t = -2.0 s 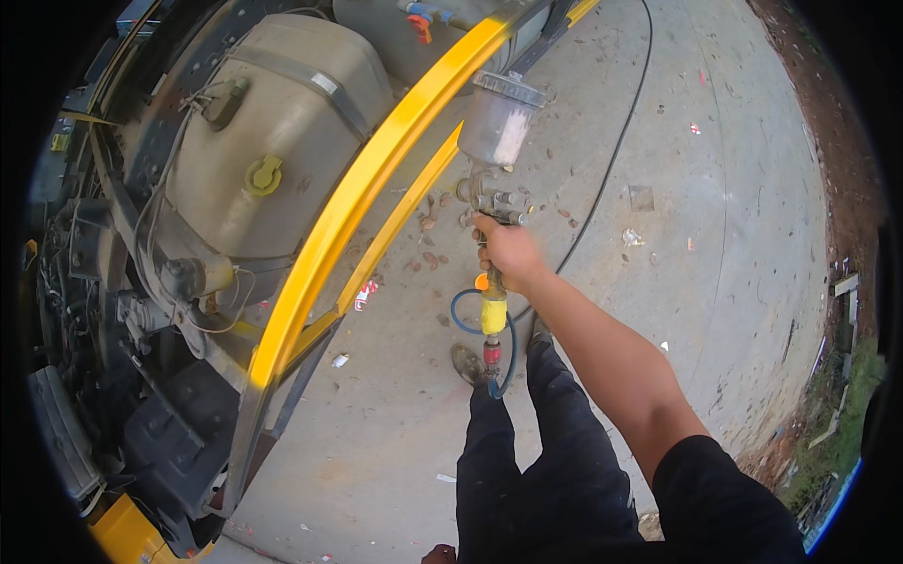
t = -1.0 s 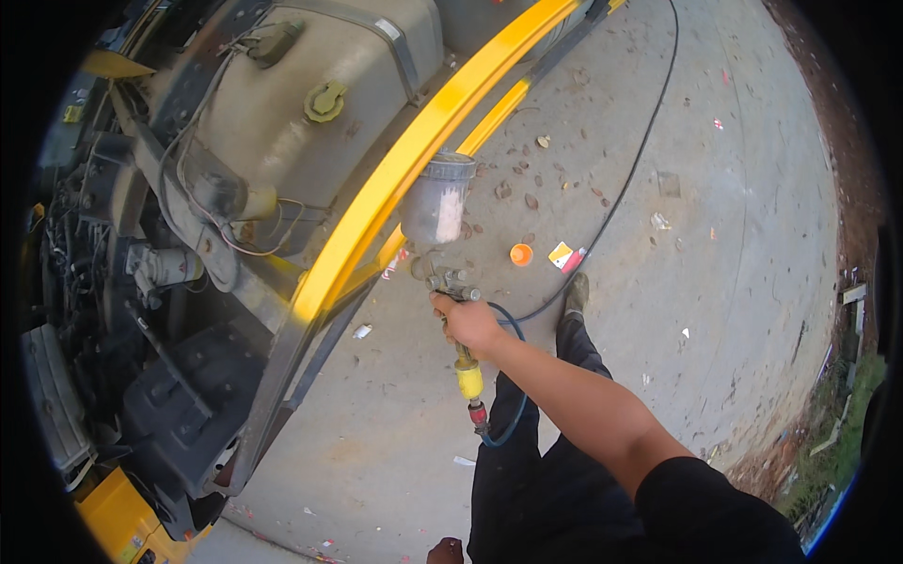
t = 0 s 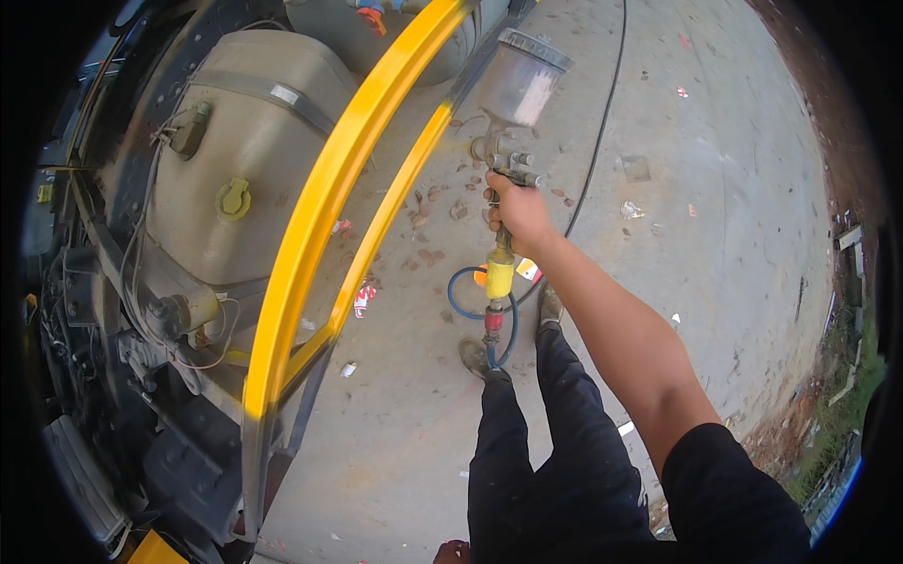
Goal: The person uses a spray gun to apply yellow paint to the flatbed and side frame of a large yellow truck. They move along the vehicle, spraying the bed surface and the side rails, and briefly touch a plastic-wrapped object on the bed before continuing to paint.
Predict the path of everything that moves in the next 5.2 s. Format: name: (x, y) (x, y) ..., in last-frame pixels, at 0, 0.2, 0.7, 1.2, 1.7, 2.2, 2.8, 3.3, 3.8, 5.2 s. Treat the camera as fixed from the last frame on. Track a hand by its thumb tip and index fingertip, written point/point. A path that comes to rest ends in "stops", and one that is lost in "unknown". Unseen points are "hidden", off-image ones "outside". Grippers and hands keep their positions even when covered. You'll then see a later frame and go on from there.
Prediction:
paint spray gun with cup: (502, 152) (522, 159) (435, 307) (456, 260) (536, 167) (482, 230) (441, 298) (392, 352) (504, 347) (378, 335)
blue air hose: (511, 313) (465, 291) (488, 324) (500, 296) (535, 264) (516, 268) (488, 302) (485, 333) (499, 281) (468, 346)
left hand: (468, 547)/(465, 545) (488, 527)/(476, 521) (515, 467)/(479, 456) (523, 457)/(485, 443) (525, 448)/(490, 430) (527, 451)/(493, 433) (530, 458)/(495, 443) (521, 468)/(483, 453) (515, 468)/(479, 452) (536, 456)/(500, 448)
right hand: (491, 177)/(488, 188) (507, 183)/(505, 196) (427, 334)/(430, 344) (449, 283)/(449, 300) (520, 186)/(513, 200) (472, 251)/(473, 266) (435, 320)/(439, 330) (404, 381)/(403, 377) (485, 373)/(487, 357) (382, 365)/(385, 370)

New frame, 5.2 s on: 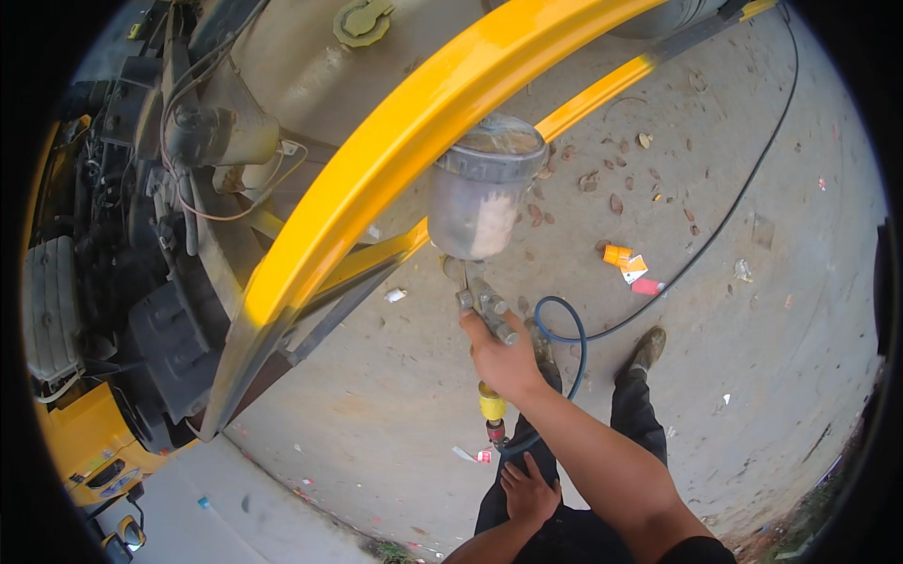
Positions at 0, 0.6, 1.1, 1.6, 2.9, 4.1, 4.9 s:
paint spray gun with cup: (476, 275) (575, 338) hidden hidden hidden hidden hidden
blue air hose: (581, 338) (621, 374) hidden hidden hidden hidden hidden
left hand: (555, 480)/(525, 455) (534, 472)/(496, 449) (640, 423)/(626, 374) (798, 325)/(760, 311) (820, 331)/(809, 330) (804, 267)/(793, 270) (867, 223)/(872, 243)
right hand: (464, 316)/(462, 322) (546, 368)/(548, 343) unknown

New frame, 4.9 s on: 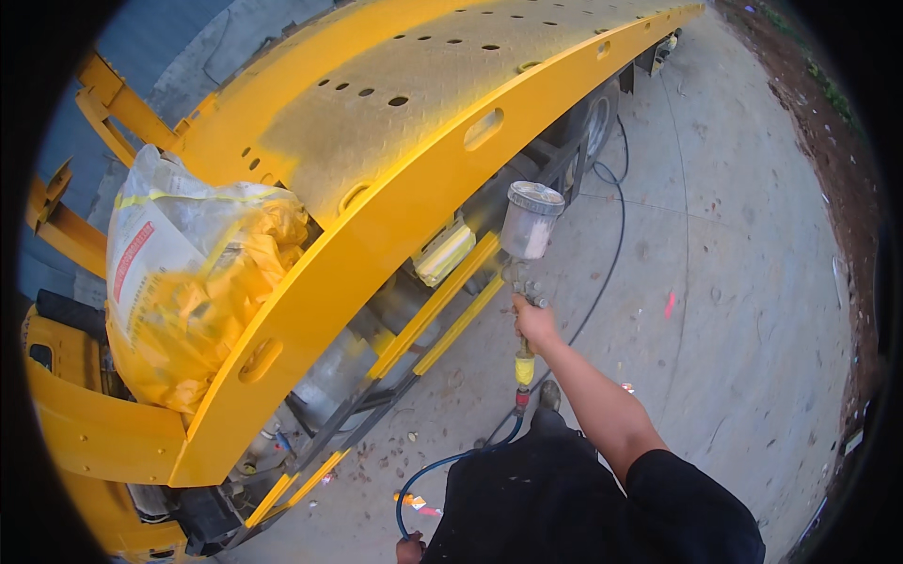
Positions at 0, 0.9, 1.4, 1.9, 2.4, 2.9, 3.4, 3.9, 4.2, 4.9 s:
paint spray gun with cup: (523, 279) (446, 385) (528, 296) (507, 321) (449, 392) (476, 365) (540, 294) (480, 374) (454, 411) (522, 320)
blue air hose: (430, 468) (396, 509) (420, 460) (428, 469) (403, 511) (404, 495) (441, 438) (411, 487) (393, 504) (432, 442)
left hand: (414, 533)/(420, 541) (400, 544)/(400, 550) (403, 534)/(403, 541) (415, 547)/(415, 553) outside outside (418, 538)/(420, 543) outside outside (398, 542)/(400, 548)
right hand: (514, 298)/(515, 305) (438, 402)/(441, 410) (517, 311)/(515, 321) (499, 335)/(499, 347) (444, 407)/(446, 414) (469, 378)/(469, 387) (530, 311)/(527, 320) (472, 386)/(472, 394) (445, 424)/(447, 427) (513, 332)/(509, 342)

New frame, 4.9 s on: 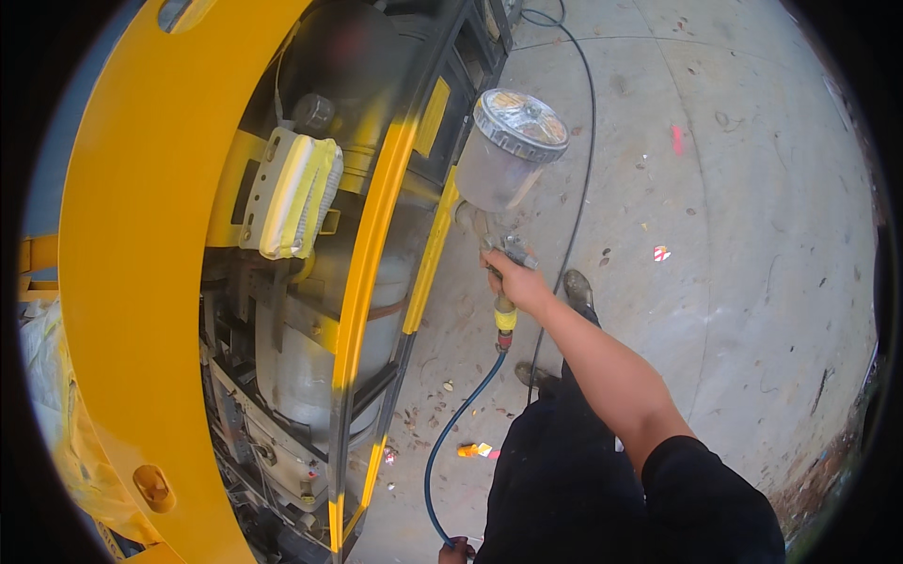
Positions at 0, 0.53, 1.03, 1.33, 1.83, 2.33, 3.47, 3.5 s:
paint spray gun with cup: (492, 228) (519, 229) (451, 294) (438, 336) (454, 269) (477, 192) (463, 325) (464, 321)
blue air hose: (443, 434) (466, 433) (455, 483) (450, 499) (443, 463) (444, 416) (451, 483) (448, 481)
left hand: (462, 539)/(468, 542) (484, 536)/(489, 540) (479, 557)/(485, 560) outside outside/(476, 557) (473, 540)/(484, 549) outside outside
right hand: (486, 253)/(486, 267) (513, 250)/(508, 258) (453, 314)/(459, 319) (439, 353)/(444, 359) (450, 290)/(454, 299) (470, 211)/(472, 224) (458, 342)/(461, 350) (459, 337)/(462, 345)

